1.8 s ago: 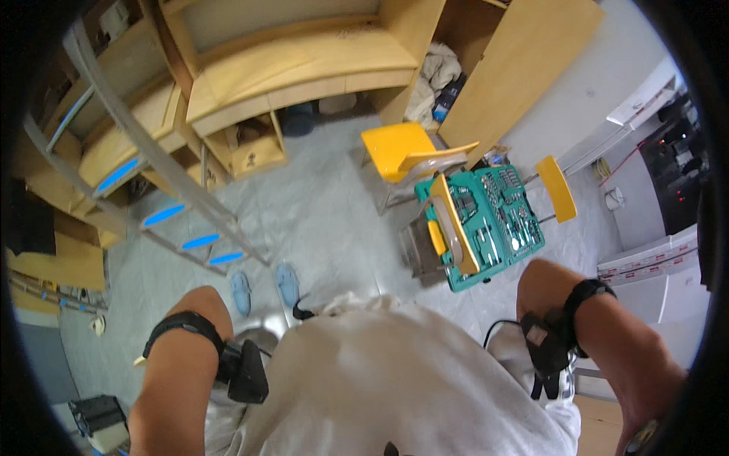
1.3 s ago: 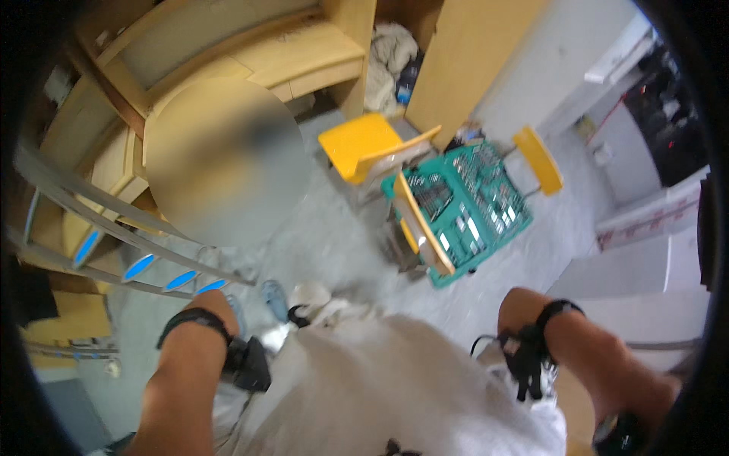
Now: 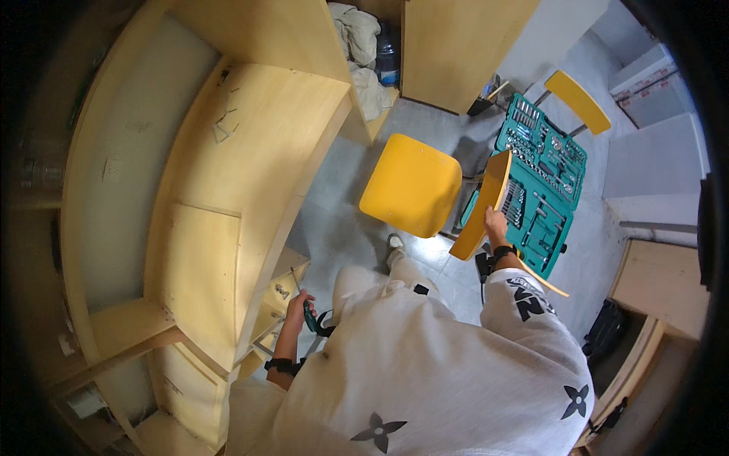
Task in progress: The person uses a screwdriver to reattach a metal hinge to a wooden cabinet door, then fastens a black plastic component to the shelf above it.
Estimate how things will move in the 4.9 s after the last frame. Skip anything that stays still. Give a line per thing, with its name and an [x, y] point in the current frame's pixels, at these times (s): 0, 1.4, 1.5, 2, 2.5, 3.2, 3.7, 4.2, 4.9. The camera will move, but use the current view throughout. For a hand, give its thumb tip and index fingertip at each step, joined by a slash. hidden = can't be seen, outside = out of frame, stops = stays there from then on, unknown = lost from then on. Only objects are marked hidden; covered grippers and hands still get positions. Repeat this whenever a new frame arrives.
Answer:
green-handled screwdriver: [305, 306] [293, 211] [311, 194] [386, 128] [394, 121] [408, 134] [337, 117] [310, 115] [339, 97]
yellow chair with metal frame: [421, 190] [422, 241] [428, 240] [442, 174] hidden hidden hidden hidden hidden
left hand: [303, 287]/[313, 297] [300, 204]/[298, 216] [317, 188]/[314, 199] [386, 124]/[386, 131] [306, 91]/[306, 90] [293, 71]/[294, 69] [293, 73]/[298, 66] [290, 76]/[292, 70] [290, 73]/[291, 71]
right hand: [487, 204]/[491, 215] [416, 318]/[413, 318] [414, 321]/[413, 321] [427, 139]/[424, 135] [390, 132]/[383, 129] [405, 142]/[400, 137] [339, 129]/[337, 124] [310, 130]/[307, 120] [330, 108]/[330, 108]

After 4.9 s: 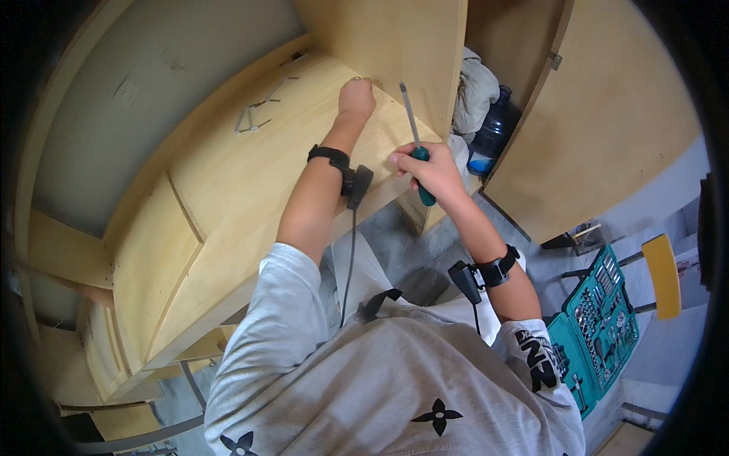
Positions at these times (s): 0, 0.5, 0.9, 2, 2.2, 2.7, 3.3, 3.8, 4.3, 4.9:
green-handled screwdriver: [418, 148] [448, 179] [457, 182] [502, 173] [500, 182] [495, 170] [491, 167] [476, 172] [490, 176] [491, 169]
left hand: [368, 91]/[370, 89] [384, 122]/[386, 118] [434, 149]/[431, 144] [471, 177]/[469, 175] [455, 186]/[454, 184] [460, 169]/[461, 161] [463, 167]/[468, 162] [458, 179]/[463, 178] [463, 184]/[469, 180] [463, 178]/[466, 171]
right hand: [395, 158]/[396, 159] [441, 168]/[441, 167] [442, 150]/[444, 153] [495, 177]/[496, 183] [494, 185]/[497, 189] [491, 174]/[496, 175] [491, 169]/[491, 166] [489, 182]/[488, 180] [492, 183]/[493, 182] [495, 177]/[495, 176]

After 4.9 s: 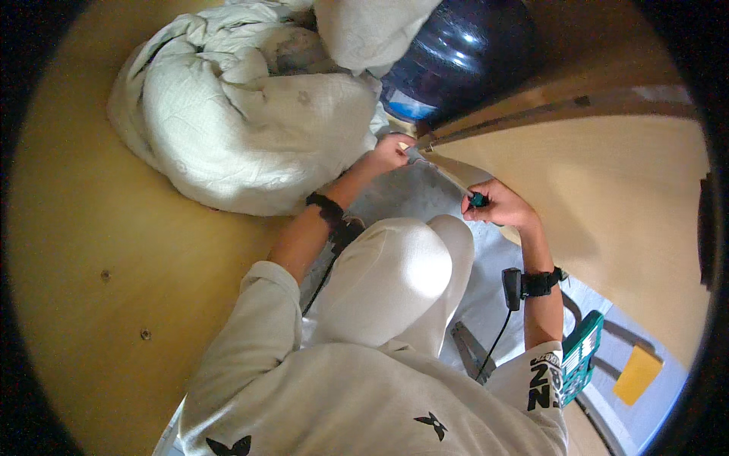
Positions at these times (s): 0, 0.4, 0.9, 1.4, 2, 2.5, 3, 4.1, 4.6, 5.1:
green-handled screwdriver: [469, 194] [476, 200] [468, 244] [481, 238] [490, 227] [475, 234] [499, 245] [551, 222] [518, 223] [461, 197]
small metal screws: hidden hidden [442, 199] [457, 207] [468, 207] [477, 194] [496, 197] [541, 144] [493, 149] [463, 145]
left hand: [412, 158]/[421, 144] [379, 140]/[387, 137] [444, 204]/[452, 199] [461, 217]/[464, 211] [478, 203]/[479, 204] [477, 183]/[479, 187] [498, 187]/[499, 192] [541, 123]/[549, 132] [493, 133]/[503, 142] [461, 138]/[465, 142]
right hand: [469, 217]/[471, 212] [472, 222]/[474, 216] [460, 248]/[459, 246] [471, 239]/[468, 238] [485, 229]/[481, 225] [480, 236]/[466, 236] [505, 242]/[492, 244] [554, 244]/[537, 242] [523, 219]/[506, 228] [463, 197]/[451, 201]

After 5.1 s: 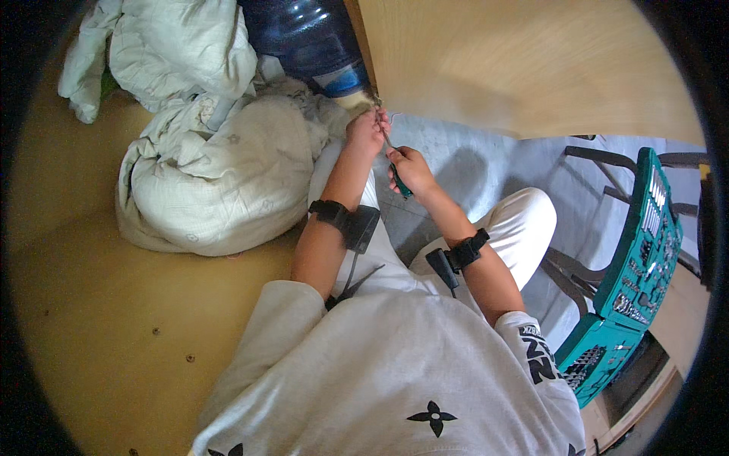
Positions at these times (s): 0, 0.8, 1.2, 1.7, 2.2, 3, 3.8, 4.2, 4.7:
left hand: [373, 107]/[377, 107] [375, 99]/[376, 97] [381, 101]/[381, 100] [385, 101]/[386, 99] [385, 108]/[389, 107] [385, 108]/[394, 110] [386, 112]/[391, 115] stops
right hand: [391, 151]/[388, 159] [386, 149]/[381, 156] [389, 149]/[384, 157] [391, 146]/[384, 154] [402, 145]/[392, 151] [392, 172]/[386, 171] [387, 184]/[386, 181] [393, 182]/[388, 179] [392, 180]/[389, 177]

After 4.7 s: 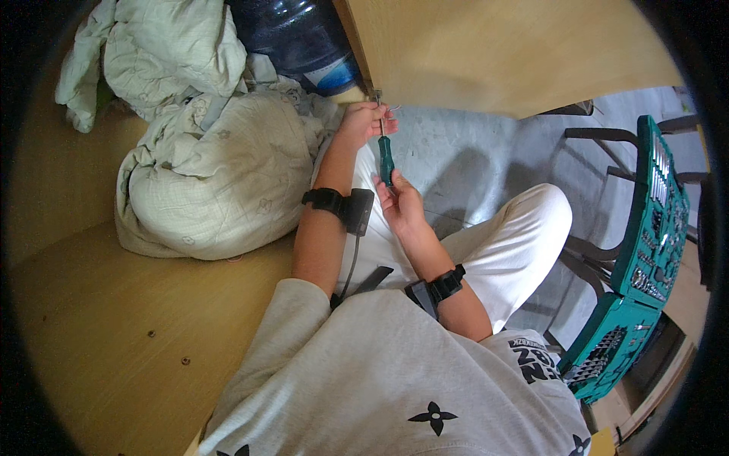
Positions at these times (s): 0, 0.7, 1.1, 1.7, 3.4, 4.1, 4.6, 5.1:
right hand: [394, 173]/[391, 171] [395, 169]/[394, 166] [387, 170]/[383, 170] [396, 172]/[388, 171] [392, 169]/[395, 167] [393, 144]/[380, 154] [392, 142]/[378, 148] [392, 141]/[383, 143]

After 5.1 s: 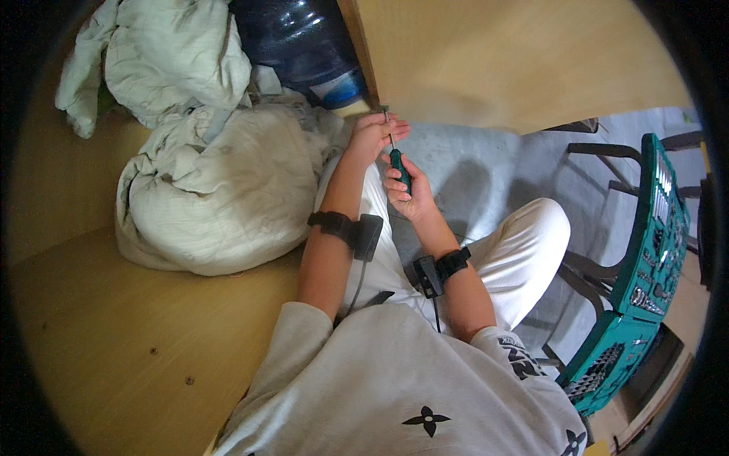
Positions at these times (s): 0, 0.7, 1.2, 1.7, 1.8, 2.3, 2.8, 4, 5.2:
green-handled screwdriver: [394, 150] [391, 151] [390, 153] [391, 153] [391, 154] [495, 179] [489, 203] [399, 160] [390, 160]
left hand: [395, 120]/[400, 116] [394, 117]/[402, 122] [395, 118]/[402, 121] [392, 118]/[399, 123] [388, 116]/[397, 124] [412, 162]/[408, 162] [410, 162]/[405, 164] [383, 111]/[389, 115] [389, 119]/[392, 124]
right hand: [396, 158]/[387, 160] [395, 158]/[382, 162] [396, 159]/[383, 164] [390, 157]/[389, 165] [391, 155]/[385, 166] [494, 185]/[484, 194] [488, 212]/[479, 220] [398, 163]/[395, 175] [392, 184]/[391, 181]

